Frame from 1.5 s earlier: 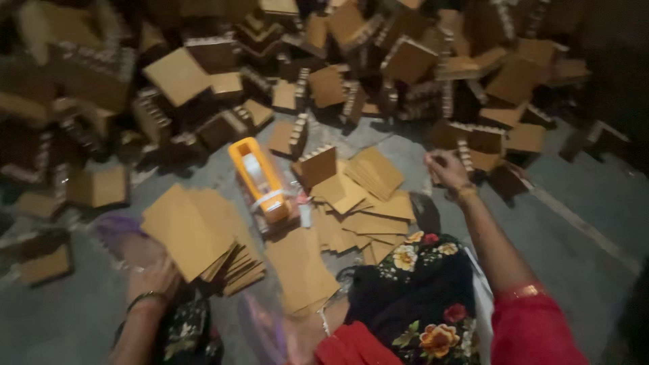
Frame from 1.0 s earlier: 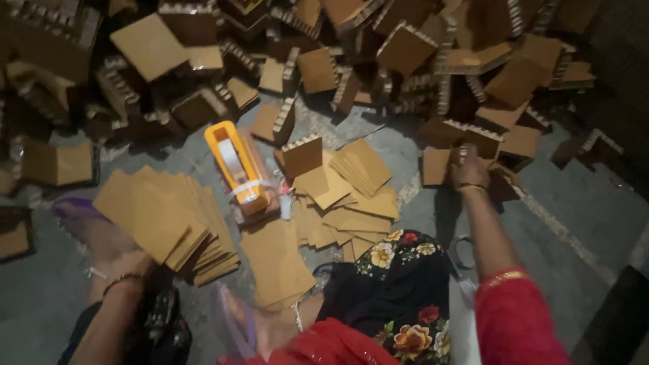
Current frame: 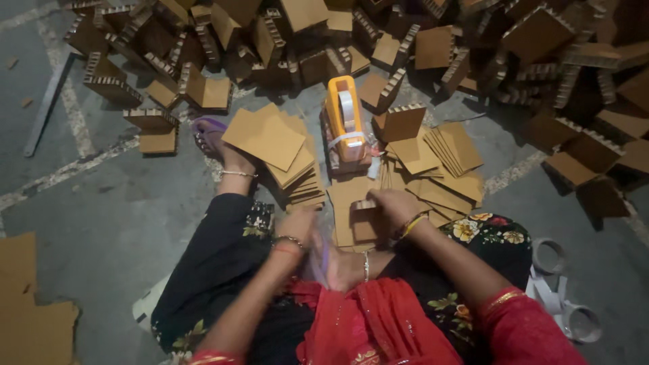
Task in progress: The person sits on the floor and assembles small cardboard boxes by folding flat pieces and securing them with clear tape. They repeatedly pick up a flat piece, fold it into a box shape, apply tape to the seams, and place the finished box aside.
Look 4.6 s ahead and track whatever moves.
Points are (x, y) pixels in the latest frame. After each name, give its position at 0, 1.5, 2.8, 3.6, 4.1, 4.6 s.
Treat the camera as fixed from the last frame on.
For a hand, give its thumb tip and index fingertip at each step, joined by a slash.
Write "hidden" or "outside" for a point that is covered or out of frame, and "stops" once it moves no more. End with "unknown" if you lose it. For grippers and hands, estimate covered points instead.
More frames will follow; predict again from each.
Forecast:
L-shaped honeycomb cardboard piece: (367, 220) (353, 204) (356, 202) stops
long flat cardboard sheet: (346, 203) (366, 232) hidden hidden hidden hidden
small square cardboard sheet: (406, 151) (403, 151) (355, 218) (353, 216) stops
left hand: (308, 217)/(310, 209) (338, 201)/(338, 186) (339, 204)/(344, 186) (337, 199)/(346, 182) (339, 195)/(348, 180) (338, 191)/(350, 181)
right hand: (376, 210)/(371, 198) (403, 163)/(419, 145) (362, 205)/(367, 183) (368, 157)/(368, 145) (364, 194)/(370, 206) (360, 178)/(365, 164)

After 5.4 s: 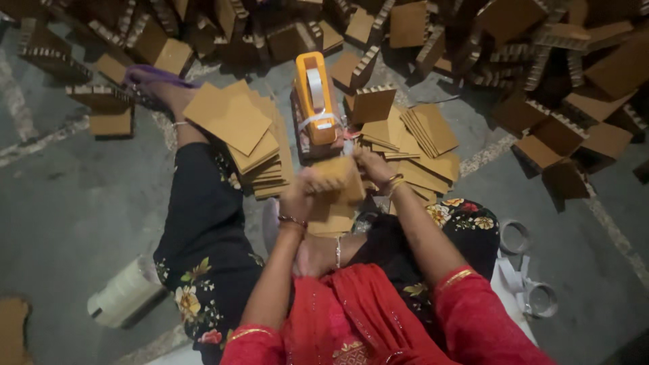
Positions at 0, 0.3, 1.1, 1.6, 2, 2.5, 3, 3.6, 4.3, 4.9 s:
L-shaped honeycomb cardboard piece: (335, 180) (317, 169) (331, 186) (333, 187) (335, 185) (339, 173) (324, 181) (330, 178) (332, 177) (340, 176)
left hand: (312, 186)/(310, 176) (296, 197)/(302, 191) (313, 184)/(320, 167) (318, 182)/(322, 164) (315, 180)/(326, 166) (326, 186)/(334, 176) (309, 176)/(310, 163) (313, 175)/(317, 164) (318, 175)/(319, 164) (326, 175)/(328, 158)
right hand: (352, 156)/(348, 160) (333, 182)/(330, 150) (337, 121)/(339, 123) (346, 180)/(355, 192) (342, 144)/(338, 146) (349, 159)/(349, 153) (336, 173)/(333, 162) (339, 180)/(340, 186) (328, 141)/(329, 142) (361, 171)/(358, 151)

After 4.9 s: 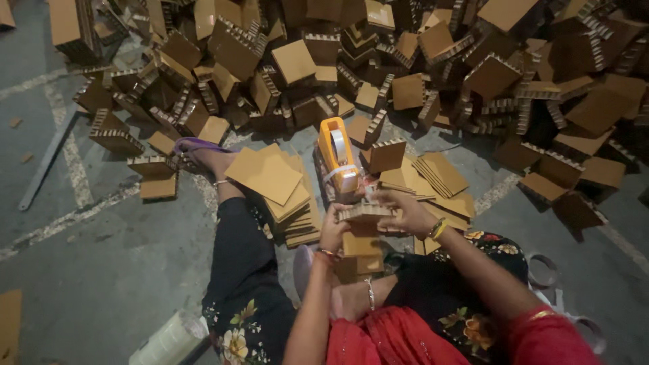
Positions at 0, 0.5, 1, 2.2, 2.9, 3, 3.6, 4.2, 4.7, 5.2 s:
L-shaped honeycomb cardboard piece: (386, 156) (386, 156) (378, 191) (362, 266) (366, 265) (366, 264) (364, 251) (359, 246) (357, 238) (354, 235)
long flat cardboard sheet: (367, 264) (367, 264) (367, 264) (363, 221) (371, 223) (371, 223) (395, 241) (397, 237) hidden hidden
small square cardboard sheet: hidden hidden hidden (449, 177) (449, 177) (449, 177) (449, 177) (424, 158) (361, 254) (357, 249)
left hand: (349, 226)/(349, 210) (348, 240)/(344, 236) (348, 252)/(335, 234) (341, 233)/(334, 227) (346, 228)/(339, 225) (344, 227)/(339, 224) (344, 246)/(346, 233) (336, 244)/(338, 229) (343, 245)/(342, 229) (335, 239)/(342, 224)
right hand: (383, 218)/(377, 201) (410, 112)/(407, 106) (388, 224)/(391, 208) (367, 261)/(364, 249) (376, 254)/(370, 246) (375, 253)/(369, 245) (381, 222)/(379, 210) (419, 186)/(435, 161) (357, 256)/(370, 230) (369, 206)/(372, 202)

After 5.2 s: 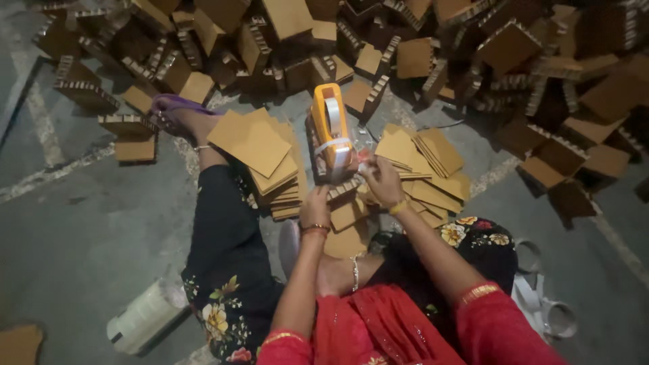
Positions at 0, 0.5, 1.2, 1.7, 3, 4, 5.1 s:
left hand: (325, 202)/(333, 188) (328, 186)/(339, 179) (332, 180)/(340, 175) (333, 183)/(340, 176) (332, 204)/(335, 183) (334, 189)/(346, 179) (332, 199)/(329, 177)
right hand: (363, 171)/(367, 166) (362, 187)/(362, 196) (357, 189)/(370, 181) (347, 171)/(347, 171) (356, 186)/(349, 171) (361, 190)/(373, 184) (351, 196)/(349, 181)

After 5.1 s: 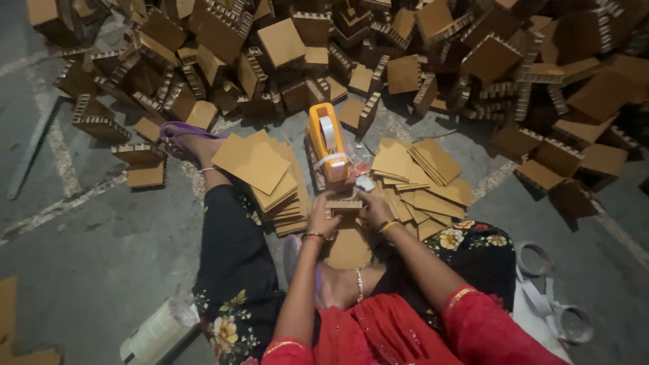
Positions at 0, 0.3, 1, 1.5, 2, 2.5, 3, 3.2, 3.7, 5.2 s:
L-shaped honeycomb cardboard piece: (360, 113) (360, 113) (360, 113) (360, 113) (360, 113) (360, 113) (374, 127) (388, 157) (362, 242) (348, 248)
long flat cardboard sheet: (349, 248) (349, 248) (349, 248) (349, 248) (349, 248) (349, 248) (349, 248) (349, 248) (349, 248) (336, 212)
left hand: (337, 215)/(333, 193) (337, 214)/(338, 199) (341, 212)/(340, 197) (344, 213)/(345, 199) (341, 210)/(340, 196) (350, 239)/(339, 215) (349, 238)/(338, 211) (349, 237)/(336, 212) (342, 213)/(338, 195) (327, 204)/(320, 195)
right hand: (356, 211)/(353, 197) (351, 156)/(350, 158) (364, 212)/(373, 202) (352, 190)/(358, 184) (373, 202)/(370, 184) (395, 60)/(387, 53) (384, 129)/(391, 122) (405, 156)/(415, 139) (370, 225)/(366, 220) (362, 234)/(353, 228)

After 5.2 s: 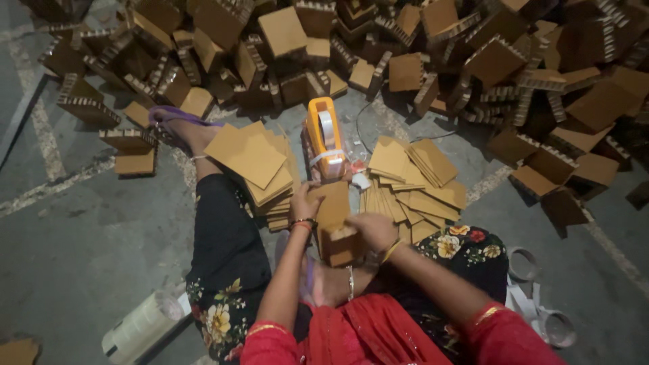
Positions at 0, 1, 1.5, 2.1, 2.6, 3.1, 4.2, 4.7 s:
L-shaped honeycomb cardboard piece: (341, 242) (342, 229) (348, 227) (346, 226) (349, 228) (349, 224) (352, 224) (347, 205)
long flat cardboard sheet: (333, 204) (348, 193) (351, 190) (347, 189) (343, 194) (337, 191) (329, 191) hidden
flat tan cardboard sheet: (434, 161) (434, 161) (434, 161) (432, 147) (384, 164) (395, 178) (402, 186) (402, 186)
left hand: (322, 197)/(316, 187) (335, 218)/(332, 205) (334, 218)/(331, 204) (325, 212)/(331, 205) (326, 216)/(333, 206) (329, 213)/(335, 203) (344, 224)/(335, 198) (339, 210)/(332, 192)
right hand: (356, 229)/(347, 222) (353, 216)/(346, 200) (371, 204)/(369, 201) (420, 169)/(433, 148) (386, 192)/(395, 163) (395, 201)/(405, 181) (351, 230)/(352, 202) (356, 202)/(353, 188)

